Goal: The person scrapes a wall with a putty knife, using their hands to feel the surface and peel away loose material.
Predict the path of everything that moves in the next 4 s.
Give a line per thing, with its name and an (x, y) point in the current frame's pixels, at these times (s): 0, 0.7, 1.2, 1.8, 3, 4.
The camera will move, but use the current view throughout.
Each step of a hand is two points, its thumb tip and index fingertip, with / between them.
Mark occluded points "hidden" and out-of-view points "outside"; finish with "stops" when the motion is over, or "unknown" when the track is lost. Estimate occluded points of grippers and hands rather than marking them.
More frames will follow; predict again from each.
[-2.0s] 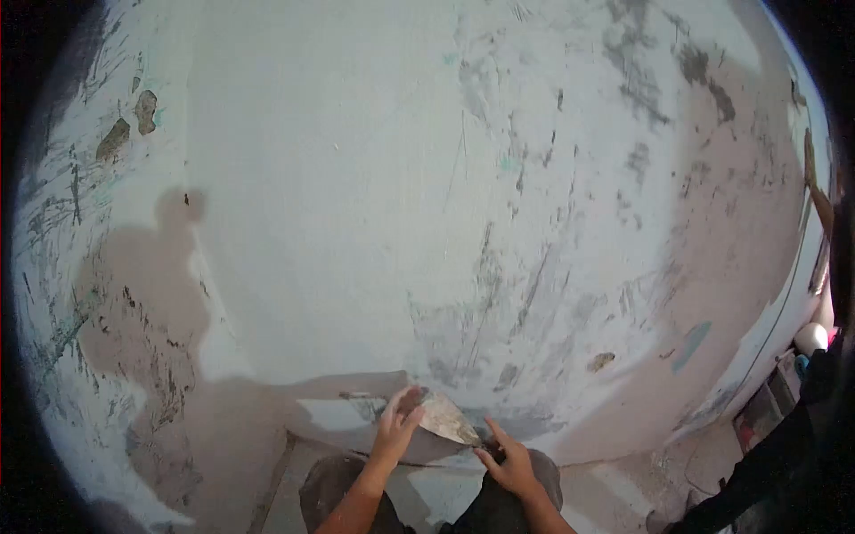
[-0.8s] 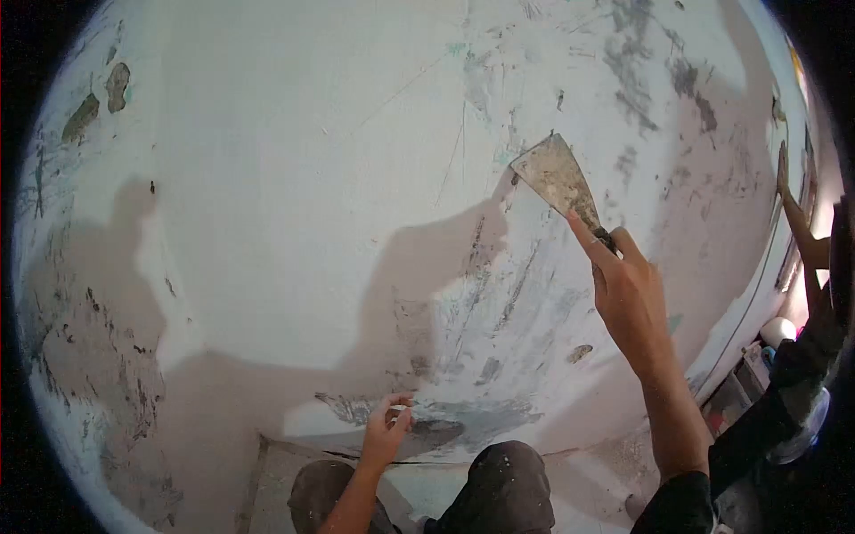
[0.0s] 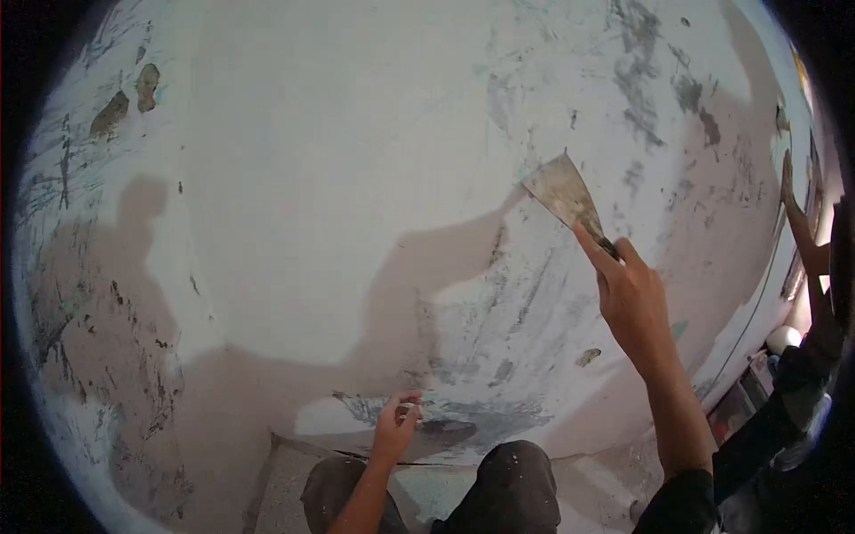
metal putty knife with black handle: (584, 218) (496, 425) (478, 439) (465, 439) (495, 384) (620, 210)
left hand: (415, 407)/(417, 396) (434, 411)/(444, 405) (453, 429)/(456, 425) (451, 428)/(454, 424) (427, 406)/(428, 401) (425, 406)/(431, 409)
right hand: (603, 267)/(584, 225) (530, 438)/(513, 403) (503, 457)/(486, 429) (474, 442)/(473, 408) (531, 359)/(525, 390) (703, 203)/(680, 238)

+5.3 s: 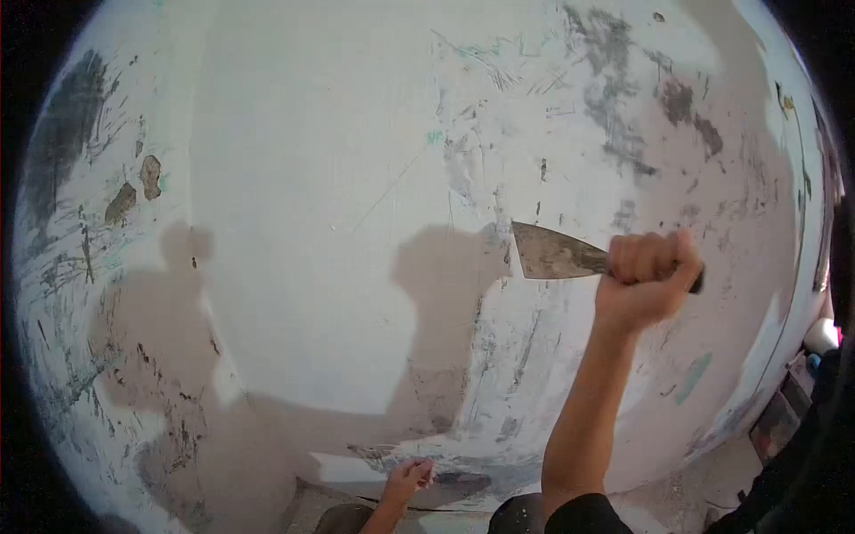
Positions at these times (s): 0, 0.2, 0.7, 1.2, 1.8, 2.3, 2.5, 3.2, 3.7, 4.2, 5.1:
metal putty knife with black handle: (589, 260) (588, 262) (593, 256) (593, 258) (569, 257) (576, 248) (576, 241) (578, 198) (558, 200) (554, 195) (567, 207)
right hand: (680, 229)/(658, 278) (682, 229)/(659, 281) (678, 218)/(659, 269) (673, 219)/(656, 272) (660, 216)/(645, 269) (675, 200)/(659, 254) (669, 189)/(655, 244) (620, 112)/(635, 170) (593, 110)/(616, 169) (578, 98)/(607, 153) (600, 115)/(613, 161)

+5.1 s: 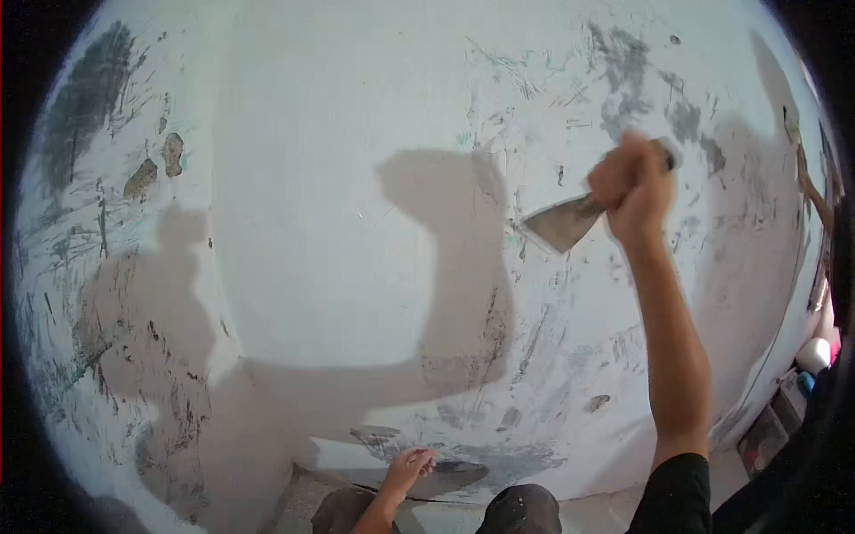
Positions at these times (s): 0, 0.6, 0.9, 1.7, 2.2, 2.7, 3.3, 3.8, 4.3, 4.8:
metal putty knife with black handle: (584, 211) (573, 221) (553, 245) (525, 492) (578, 356) (557, 280) (559, 273) (551, 264) (571, 278) (566, 288)
left hand: (428, 451)/(434, 455) (430, 450)/(437, 454) (428, 450)/(435, 453) (435, 455)/(442, 457) (435, 457)/(440, 458) (434, 455)/(441, 455) (433, 457)/(439, 456) (436, 461)/(441, 459) stops
right hand: (618, 134)/(626, 174) (632, 143)/(638, 192) (598, 164)/(607, 207) (546, 479)/(535, 482) (581, 399)/(597, 360) (578, 325)/(580, 285) (584, 318)/(582, 279) (578, 306)/(573, 266) (594, 316)/(587, 278) (585, 327)/(584, 286)

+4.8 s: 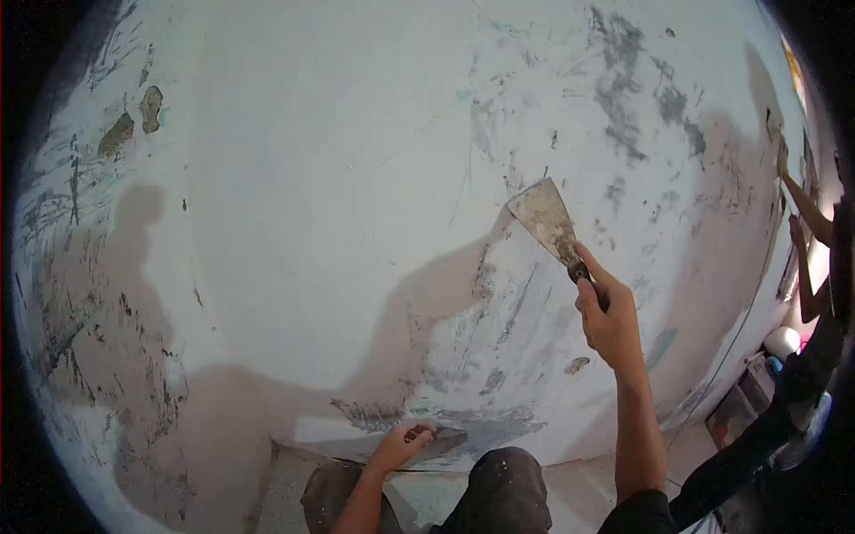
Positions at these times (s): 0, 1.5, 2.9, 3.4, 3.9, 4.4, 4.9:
metal putty knife with black handle: (561, 244) (430, 427) (473, 301) (454, 339) (478, 336) (483, 330) (583, 327)
left hand: (427, 431)/(430, 429) (413, 414)/(413, 410) (478, 296)/(467, 283) (452, 304)/(443, 298) (474, 298)/(471, 307) (479, 291)/(478, 305) (444, 366)/(467, 343)
right hand: (580, 282)/(578, 244) (439, 450)/(436, 411) (469, 346)/(481, 312) (445, 369)/(464, 332) (469, 355)/(492, 327) (478, 351)/(500, 322) (578, 341)/(604, 326)

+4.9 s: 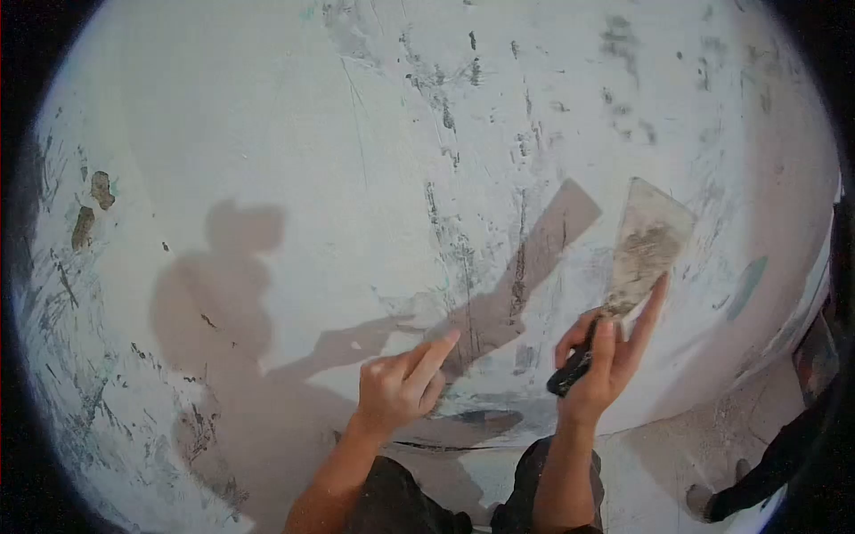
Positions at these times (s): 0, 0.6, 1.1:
metal putty knife with black handle: (625, 287) (658, 469) (634, 431)
left hand: (427, 362)/(448, 330) (409, 410)/(419, 407) (483, 456)/(485, 431)
right hand: (614, 317)/(662, 279) (629, 461)/(634, 450) (592, 415)/(594, 381)

